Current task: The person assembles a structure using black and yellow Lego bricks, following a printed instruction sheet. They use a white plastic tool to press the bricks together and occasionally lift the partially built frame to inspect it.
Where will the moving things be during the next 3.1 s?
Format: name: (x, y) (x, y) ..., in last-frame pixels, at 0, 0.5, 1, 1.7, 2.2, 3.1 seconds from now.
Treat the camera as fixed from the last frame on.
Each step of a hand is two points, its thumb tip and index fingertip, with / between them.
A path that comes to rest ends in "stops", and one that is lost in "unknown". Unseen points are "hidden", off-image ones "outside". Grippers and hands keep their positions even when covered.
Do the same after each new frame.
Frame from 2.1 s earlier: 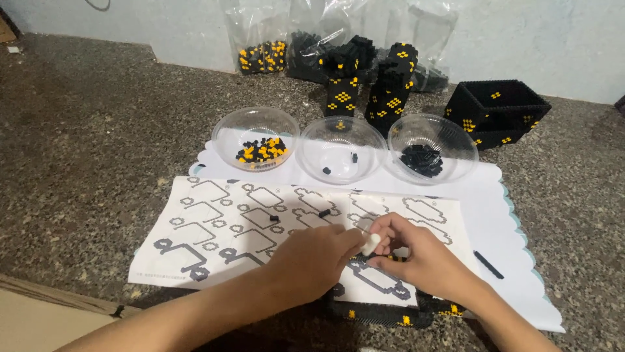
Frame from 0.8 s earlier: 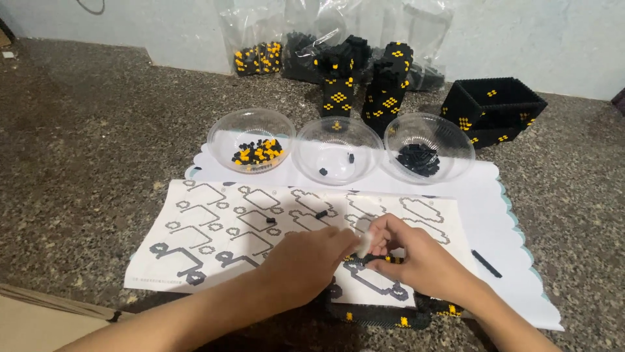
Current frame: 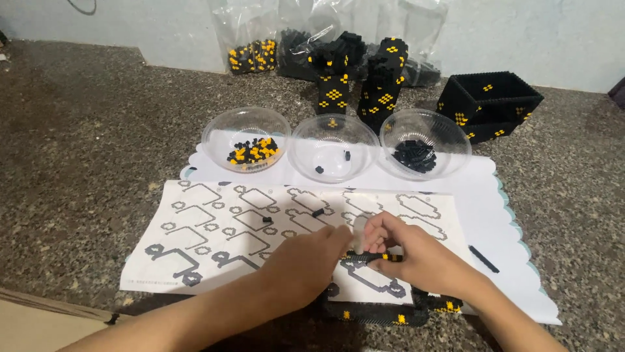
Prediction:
white plastic hammer tool: (357, 235) (360, 227) (323, 166) (364, 176) (358, 175) (356, 180)
black and yellow brick frame: (373, 288) (373, 288) (416, 221) (444, 215) (432, 220) (428, 228)
left hand: (334, 253)/(345, 249) (347, 227)/(348, 230) (337, 194)/(349, 181) (390, 215)/(386, 186) (382, 219)/(375, 180) (376, 220)/(375, 184)
right hand: (370, 266)/(363, 245) (370, 267)/(365, 244) (390, 231)/(377, 207) (408, 225)/(413, 211) (396, 225)/(403, 213) (393, 235)/(406, 227)

